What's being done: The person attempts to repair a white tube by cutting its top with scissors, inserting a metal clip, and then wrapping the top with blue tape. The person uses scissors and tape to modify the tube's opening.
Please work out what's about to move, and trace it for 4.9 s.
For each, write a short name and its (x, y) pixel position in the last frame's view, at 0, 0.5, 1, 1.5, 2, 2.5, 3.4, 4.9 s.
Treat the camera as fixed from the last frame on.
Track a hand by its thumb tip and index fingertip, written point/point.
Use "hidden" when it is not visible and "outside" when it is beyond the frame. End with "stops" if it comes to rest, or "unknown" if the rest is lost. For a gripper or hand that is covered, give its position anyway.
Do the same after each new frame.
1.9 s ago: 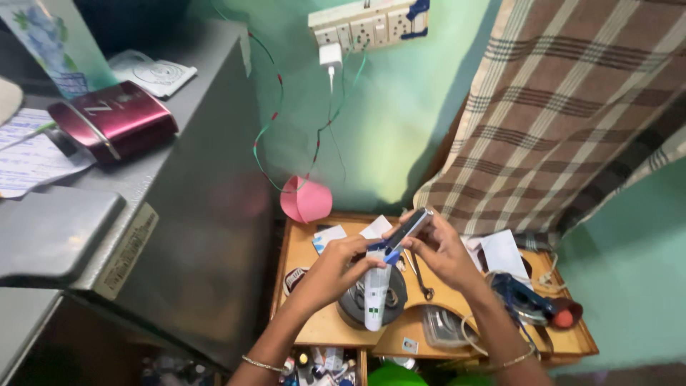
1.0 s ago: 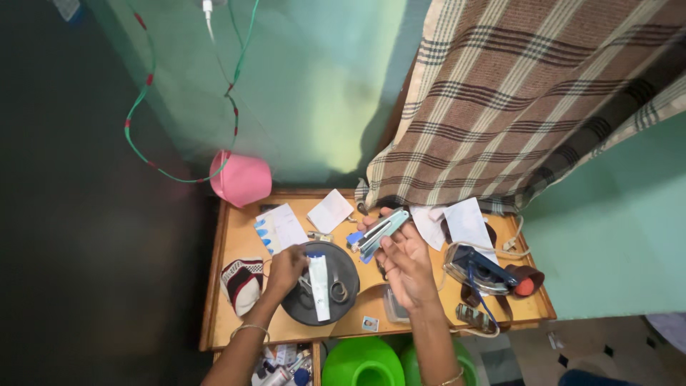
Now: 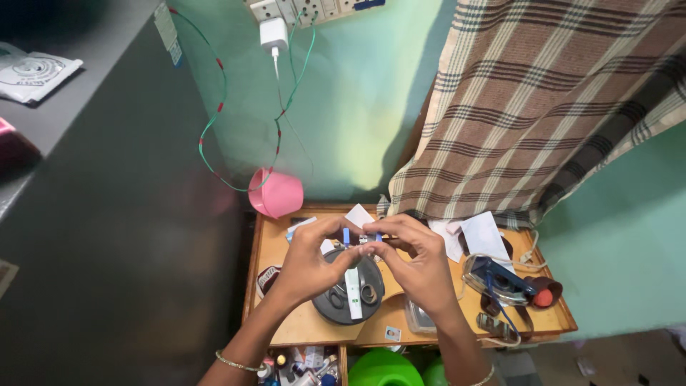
blue and silver stapler: (362, 238) (362, 239) (365, 243) (368, 241) (373, 212) (352, 224) (342, 269) (355, 280)
left hand: (361, 250)/(357, 234) (369, 250)/(360, 240) (371, 254)/(363, 240) (361, 252)/(361, 234) (312, 203)/(307, 193) (309, 199)/(315, 176) (332, 225)/(346, 219) (333, 226)/(349, 220)
right hand: (370, 245)/(365, 226) (370, 247)/(369, 231) (372, 250)/(372, 232) (374, 246)/(375, 228) (440, 221)/(443, 206) (391, 267)/(396, 248) (359, 240)/(337, 216) (357, 269)/(372, 251)

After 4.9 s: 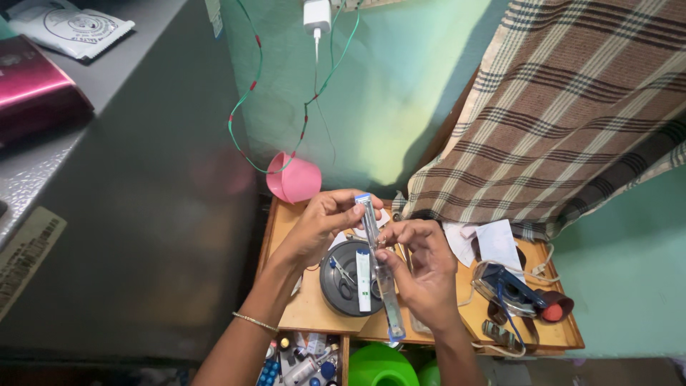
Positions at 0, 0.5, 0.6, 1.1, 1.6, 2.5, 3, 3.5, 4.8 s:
blue and silver stapler: (379, 266) (379, 256) (375, 262) (377, 263) (377, 242) (340, 235) (314, 241) (310, 234) (340, 240)
black-handled scissors: (345, 277) (345, 277) (345, 277) (345, 277) (345, 277) (345, 277) (345, 262) (365, 269) (370, 293)
left hand: (362, 209)/(377, 206) (359, 199)/(372, 195) (358, 202)/(372, 199) (367, 215)/(384, 208) (376, 220)/(389, 200) (325, 228)/(328, 217) (291, 236)/(291, 226) (300, 222)/(307, 209) (340, 240)/(358, 218)
right hand: (382, 255)/(401, 239) (390, 250)/(417, 247) (386, 249)/(407, 240) (397, 219)/(390, 205) (399, 235)/(384, 212) (384, 287)/(383, 284) (349, 291)/(351, 289) (383, 263)/(377, 257) (423, 291)/(433, 264)

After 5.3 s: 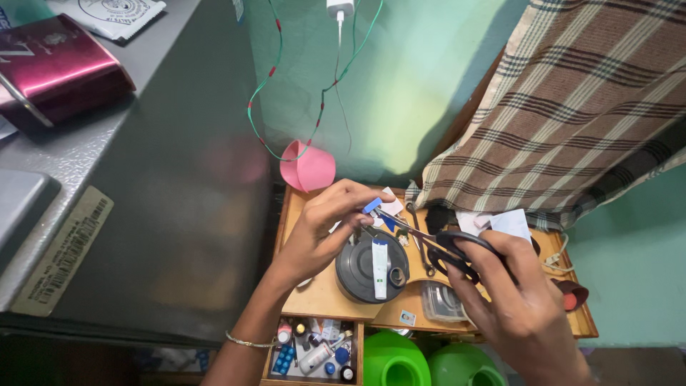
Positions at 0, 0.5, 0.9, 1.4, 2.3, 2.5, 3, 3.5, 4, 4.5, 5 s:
blue and silver stapler: (366, 220) (365, 214) (351, 227) (357, 234) (359, 226) (352, 223) (336, 241) (332, 249) (340, 234) (355, 232) (361, 226)
black-handled scissors: (427, 239) (422, 236) (419, 227) (403, 231) (410, 228) (418, 225) (399, 238) (413, 207) (433, 222) (377, 255) (377, 267)
left hand: (364, 217)/(386, 194) (359, 206)/(377, 187) (334, 185)/(353, 177) (345, 193)/(367, 181) (354, 200)/(376, 183) (362, 207)/(381, 186) (366, 208)/(384, 206) (350, 194)/(374, 200) (350, 212)/(376, 206) (356, 220)/(378, 216) (345, 207)/(365, 200)
right hand: (453, 272)/(462, 239) (452, 267)/(443, 235) (432, 253)/(440, 220) (425, 265)/(435, 229) (427, 263)/(436, 225) (436, 258)/(442, 217) (433, 253)/(415, 211) (438, 231)/(443, 192) (438, 244)/(448, 225) (376, 268)/(388, 254) (388, 237)/(376, 231)

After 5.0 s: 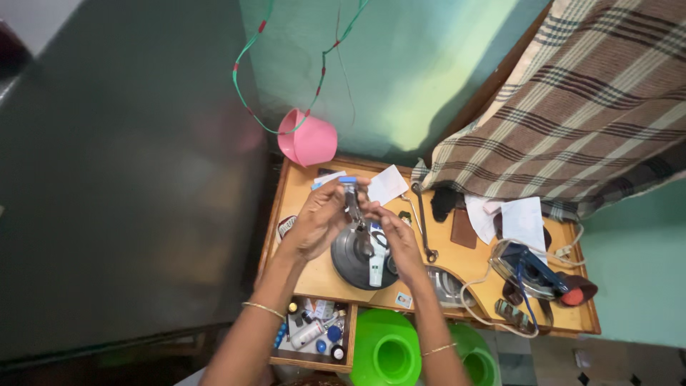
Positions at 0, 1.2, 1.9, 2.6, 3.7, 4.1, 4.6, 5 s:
blue and silver stapler: (357, 214) (387, 229) (345, 276) outside outside outside outside outside
wooden drawer: (311, 332) (311, 332) (311, 332) (310, 344) (310, 370) stops
orange and white carton: hidden hidden hidden hidden (309, 359) (313, 371) outside outside
blue and white carton: hidden hidden hidden hidden (317, 335) (327, 362) outside (333, 384)
left hand: (340, 192)/(363, 184) (347, 188)/(325, 178) (347, 265)/(349, 255) (272, 370)/(273, 360) outside outside outside/(260, 380) outside/(267, 372)
right hand: (387, 221)/(373, 213) (401, 240)/(387, 240) (376, 285)/(373, 269) (324, 385)/(319, 370) outside (295, 366)/(297, 346) outside (311, 363)/(320, 337)

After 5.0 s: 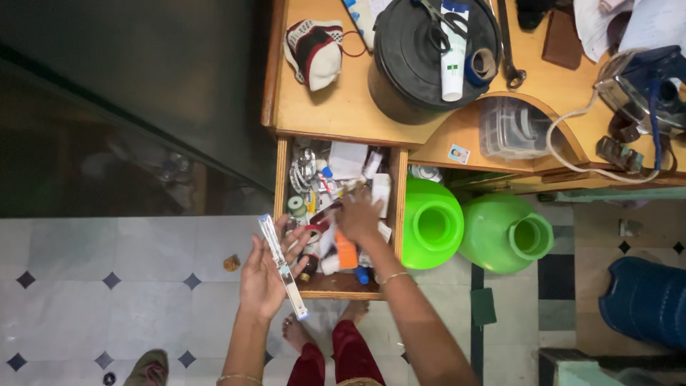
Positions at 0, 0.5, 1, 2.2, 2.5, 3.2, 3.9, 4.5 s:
blue and silver stapler: (283, 268) (294, 255) (294, 265) (300, 278) (301, 284) (455, 256) outside outside
small red and white staple box: hidden hidden (384, 202) (377, 198) (382, 196) (541, 201) outside outside
blue and white carton: (366, 234) (355, 217) (344, 199) (350, 161) stops
white carton with green stripe: (381, 194) (367, 203) (323, 153) stops
left hand: (253, 235)/(283, 218) (262, 221)/(296, 206) (263, 231)/(295, 217) (264, 243)/(301, 226) (294, 242)/(310, 225) (556, 203)/(529, 141) outside outside
right hand: (338, 214)/(346, 186) (353, 225)/(378, 202) (339, 212)/(356, 182) (365, 220)/(368, 204) (387, 215)/(386, 189) (558, 243)/(564, 168) outside outside

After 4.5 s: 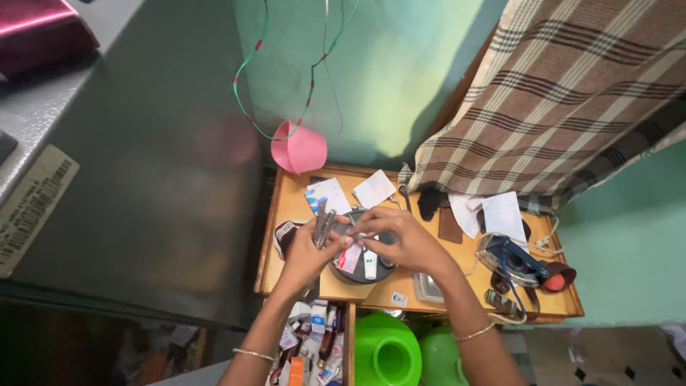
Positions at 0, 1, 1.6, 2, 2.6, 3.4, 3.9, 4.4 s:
blue and silver stapler: (318, 244) (313, 241) (322, 241) (324, 235) (325, 236) (328, 243) (331, 245) (342, 236)
small red and white staple box: (348, 257) (340, 247) (343, 249) (344, 244) (346, 241) (349, 245) (355, 254) (355, 248)
left hand: (352, 241)/(347, 222) (341, 237)/(346, 219) (343, 236)/(347, 225) (338, 238)/(346, 226) (347, 229)/(349, 213) (349, 234)/(355, 225) (356, 242)/(354, 228) (363, 241)/(352, 227)
right hand: (360, 245)/(352, 233) (360, 233)/(358, 223) (352, 231)/(348, 219) (352, 227)/(354, 217) (357, 226)/(355, 215) (376, 230)/(365, 225) (379, 239)/(368, 230) (368, 241)/(363, 227)

